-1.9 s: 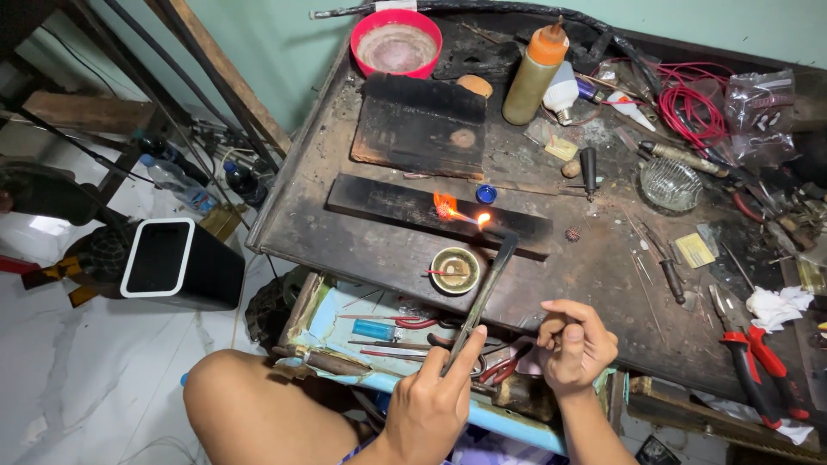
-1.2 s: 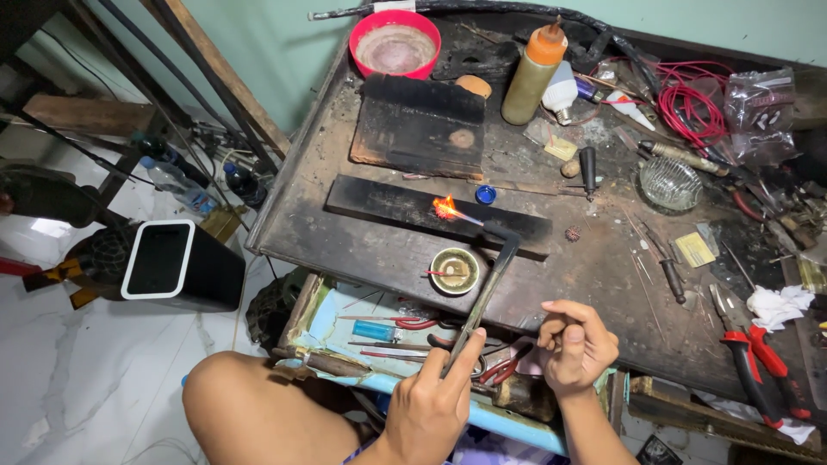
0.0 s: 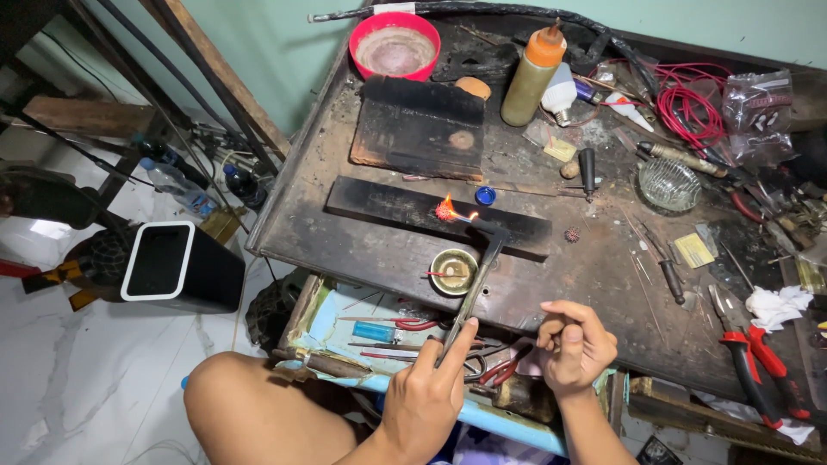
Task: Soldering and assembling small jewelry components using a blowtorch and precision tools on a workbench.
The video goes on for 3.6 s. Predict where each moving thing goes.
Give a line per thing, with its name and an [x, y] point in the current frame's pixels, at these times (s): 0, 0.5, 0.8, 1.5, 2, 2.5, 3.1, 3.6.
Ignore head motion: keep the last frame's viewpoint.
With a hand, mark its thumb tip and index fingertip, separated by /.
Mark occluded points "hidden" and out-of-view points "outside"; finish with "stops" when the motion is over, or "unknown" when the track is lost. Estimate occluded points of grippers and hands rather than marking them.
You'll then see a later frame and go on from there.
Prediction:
blowtorch: [469, 301] [470, 304] [469, 304] [467, 302] [465, 302] [331, 284] [264, 118] [259, 172]
left hand: [450, 362]/[473, 325] [453, 362]/[474, 328] [449, 362]/[472, 326] [449, 359]/[470, 324] [448, 360]/[469, 323] [326, 314]/[333, 290] [231, 166]/[250, 141] [271, 178]/[270, 177]
right hand: [574, 325]/[545, 307] [573, 324]/[546, 308] [573, 323]/[545, 307] [573, 323]/[545, 307] [569, 322]/[543, 307] [568, 319]/[541, 304] [556, 308]/[533, 297] [557, 301]/[531, 298]

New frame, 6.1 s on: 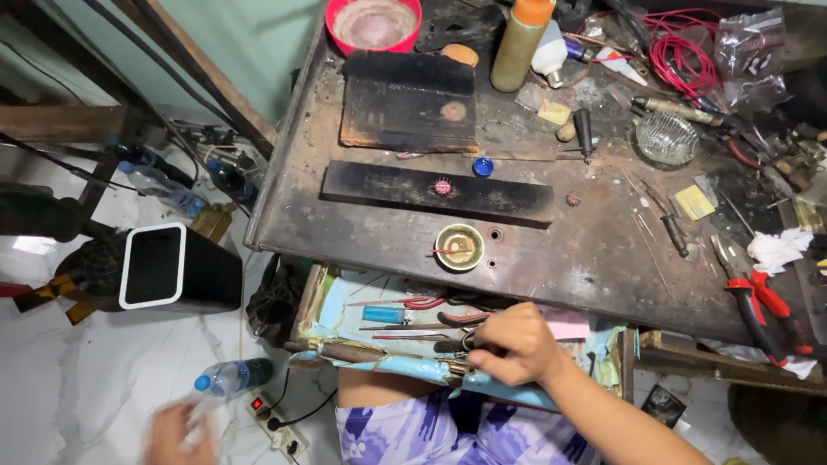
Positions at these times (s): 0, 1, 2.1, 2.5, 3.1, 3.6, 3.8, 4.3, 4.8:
small dark silvery wire jewelry setting: [442, 187] [442, 187] [442, 187] [439, 184] [482, 194] [483, 194] [482, 192] [493, 207] [499, 212]
metal tweezers: hidden hidden [415, 174] [417, 181] [447, 198] [450, 199] [452, 194] [461, 211] [467, 218]
blue-lined workbench drawer: [455, 338] [453, 358] [458, 340] stops
left hand: [242, 387]/[232, 378] [414, 362]/[419, 359] [394, 181]/[406, 175] [380, 192]/[406, 178] [433, 201]/[441, 202] [439, 204]/[444, 210] [429, 199]/[435, 204] [429, 220]/[445, 214] [449, 227]/[453, 221]
right hand: [466, 357]/[482, 349] [421, 416]/[452, 399] [518, 272]/[533, 300] [515, 266]/[529, 293] [540, 254]/[534, 285] [555, 251]/[536, 279] [558, 251]/[536, 276] [564, 249]/[540, 273] [566, 250]/[541, 272]

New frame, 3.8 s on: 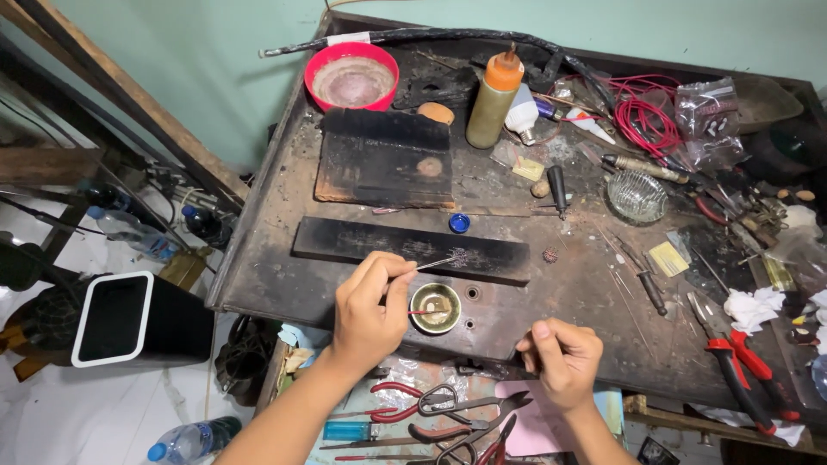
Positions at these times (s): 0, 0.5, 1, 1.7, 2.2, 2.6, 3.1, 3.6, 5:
small dark silvery wire jewelry setting: [459, 258] [470, 276] [476, 281] [453, 269] [461, 277] [476, 276] [558, 287] [581, 270] [578, 275]
small copper wire jewelry setting: [549, 256] [549, 256] [549, 256] [549, 256] [549, 256] [549, 256] [549, 256] hidden [563, 303]
metal tweezers: [426, 266] [435, 285] [436, 293] [422, 287] [429, 293] [463, 287] [564, 282] [589, 261] [584, 303]
left hand: [403, 271]/[410, 276] [402, 295]/[418, 289] [422, 304]/[427, 299] [400, 289]/[403, 296] [402, 294]/[409, 298] [433, 280]/[441, 289] [536, 268]/[532, 277] [538, 257]/[550, 262] [507, 293]/[532, 288]
right hand: [538, 323]/[517, 348] [544, 322]/[521, 345] [546, 322]/[522, 343] [547, 323]/[525, 346] [554, 319]/[529, 341] [649, 310]/[625, 293] [706, 354]/[679, 308] [708, 356]/[687, 315] [562, 318]/[574, 290]

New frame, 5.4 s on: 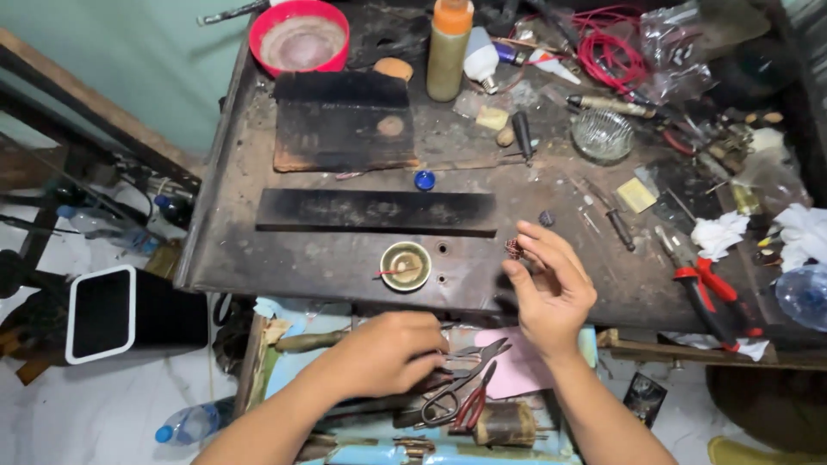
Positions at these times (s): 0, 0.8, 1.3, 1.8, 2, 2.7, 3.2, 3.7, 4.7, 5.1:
small copper wire jewelry setting: [514, 248] [497, 249] [498, 238] [501, 238] [503, 238] [515, 235] [512, 237] [500, 236] [494, 236] [488, 239]
metal tweezers: [455, 354] hidden hidden hidden hidden [325, 257] [316, 262] stops
loop-handled metal shears: [457, 380] [457, 380] [457, 380] [457, 380] [457, 380] [457, 380] [461, 364] [455, 369] [460, 314] [457, 312]
left hand: [443, 357]/[442, 354] [418, 374]/[411, 359] [438, 398]/[425, 360] [431, 397]/[423, 361] [411, 406]/[410, 403] [319, 270]/[305, 270] [410, 379]/[425, 367] [431, 390]/[419, 365] [458, 356]/[462, 356] [454, 352]/[455, 357]
right hand: [508, 262]/[518, 242] [488, 264]/[506, 240] [494, 251]/[505, 233] [498, 249]/[510, 231] [499, 248]/[512, 230] [510, 246]/[528, 227] [507, 247]/[520, 226] [499, 249]/[508, 227] [497, 250]/[500, 227] [494, 248]/[498, 228]

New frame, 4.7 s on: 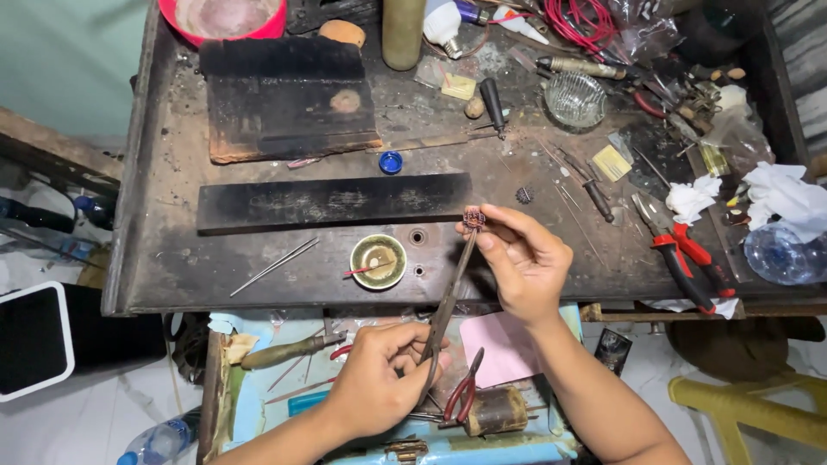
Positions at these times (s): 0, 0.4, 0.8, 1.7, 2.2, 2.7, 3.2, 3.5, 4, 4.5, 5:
left hand: [447, 356]/[451, 354] [442, 351]/[443, 356] [441, 349]/[441, 351] [440, 346]/[442, 350] [439, 347]/[413, 366] [439, 346]/[434, 359] [434, 343]/[416, 366] [435, 342]/[401, 366] [438, 350]/[408, 365] [451, 350]/[447, 335] [456, 367]/[460, 354]

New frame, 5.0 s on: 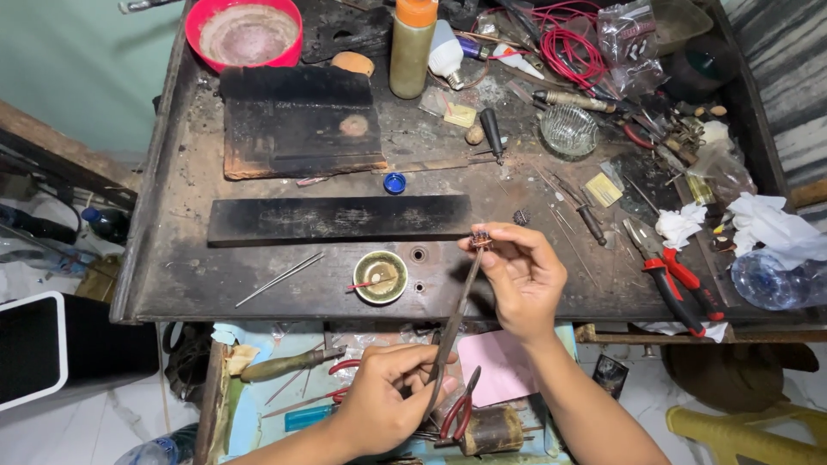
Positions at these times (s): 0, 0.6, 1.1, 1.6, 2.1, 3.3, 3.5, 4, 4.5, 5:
small copper wire jewelry setting: [481, 239] [473, 237] [470, 239] [469, 239] [470, 240] [473, 239] [475, 241] [477, 237] [472, 242] [464, 247]
loop-handled metal shears: [451, 328] [448, 327] [446, 326] [445, 325] [445, 326] [444, 328] [445, 329] [437, 400] [385, 353] [383, 350]
left hand: [453, 380]/[457, 368] [449, 378]/[454, 370] [450, 377]/[452, 370] [447, 375]/[450, 370] [443, 374]/[449, 369] [443, 373]/[451, 370] [444, 374]/[451, 370] [401, 412]/[383, 404] [321, 369]/[335, 378] [460, 397]/[446, 385]
right hand: [486, 253]/[492, 236] [482, 253]/[485, 231] [479, 255]/[481, 237] [478, 256]/[481, 238] [479, 256]/[481, 238] [480, 256]/[482, 240] [482, 255]/[485, 239] [486, 251]/[489, 230] [473, 259]/[483, 233] [464, 265]/[472, 240]

